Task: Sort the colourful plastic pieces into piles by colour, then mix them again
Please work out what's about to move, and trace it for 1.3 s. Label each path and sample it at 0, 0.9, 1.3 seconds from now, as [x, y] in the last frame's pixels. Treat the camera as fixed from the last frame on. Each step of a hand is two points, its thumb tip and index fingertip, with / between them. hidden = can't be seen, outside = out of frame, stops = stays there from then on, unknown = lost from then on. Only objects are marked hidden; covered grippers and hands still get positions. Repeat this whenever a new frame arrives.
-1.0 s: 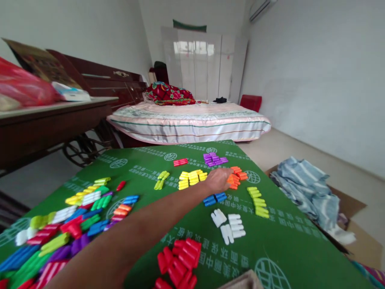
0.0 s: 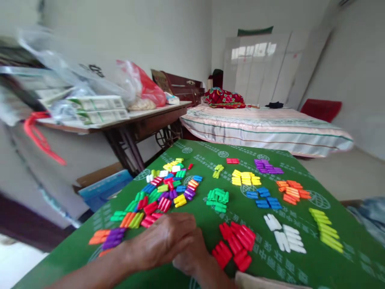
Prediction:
purple plastic pieces: [114, 238] [107, 250] [133, 245]
right hand: [169, 245]/[167, 238] [176, 245]/[177, 252] [175, 243]/[177, 252]

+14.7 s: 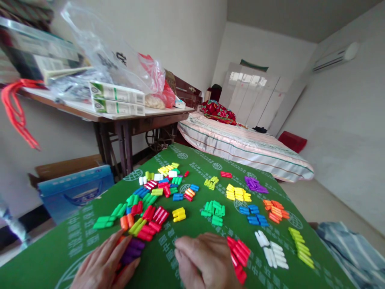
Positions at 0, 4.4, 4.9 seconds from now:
purple plastic pieces: [132, 251] [267, 193] [267, 193]
right hand: [183, 248]/[175, 257] [247, 195]/[245, 195] [193, 234]/[187, 237]

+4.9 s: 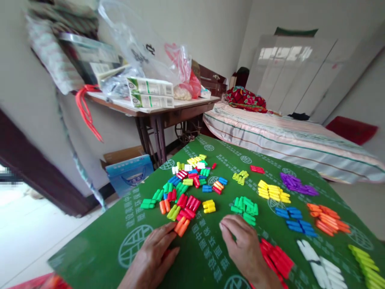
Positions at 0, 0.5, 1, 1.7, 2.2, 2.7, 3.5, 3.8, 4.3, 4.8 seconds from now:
orange plastic pieces: [182, 226] [190, 234] [205, 232] [208, 236] [214, 242] stops
red plastic pieces: [186, 215] [186, 215] [192, 212] [199, 213] [205, 219] [207, 219] [206, 232] stops
left hand: [177, 249]/[180, 234] [182, 247]/[189, 234] [188, 243]/[200, 226] [197, 239]/[204, 217] [202, 232]/[210, 224] [202, 221]/[205, 206] [185, 205]/[178, 196] [186, 217]/[184, 203] [188, 220]/[185, 205] [201, 203]/[196, 187]
right hand: [224, 227]/[218, 228] [192, 270]/[192, 285] [195, 270]/[193, 284] [194, 272]/[193, 284] [194, 272]/[193, 285] [194, 273]/[194, 286] [195, 271]/[194, 286] stops

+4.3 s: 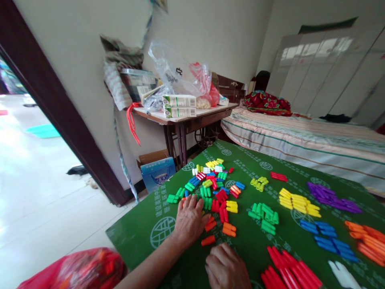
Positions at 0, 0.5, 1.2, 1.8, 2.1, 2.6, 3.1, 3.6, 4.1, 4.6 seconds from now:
green plastic pieces: [173, 199] [173, 199] [173, 199] [173, 199] [173, 199] [173, 199] [180, 203] [187, 206] [192, 211] [194, 215]
orange plastic pair: [186, 202] [186, 202] [186, 202] [186, 202] [186, 202] [186, 203] [186, 203] [194, 206] [202, 211] [202, 211]
left hand: [207, 215]/[204, 202] [219, 201]/[214, 187] [226, 214]/[223, 201] [225, 195]/[218, 183] [226, 200]/[220, 190] [208, 192]/[204, 183] [185, 190]/[187, 186] [190, 193]/[193, 189] [194, 198]/[195, 193] [196, 208]/[198, 202]

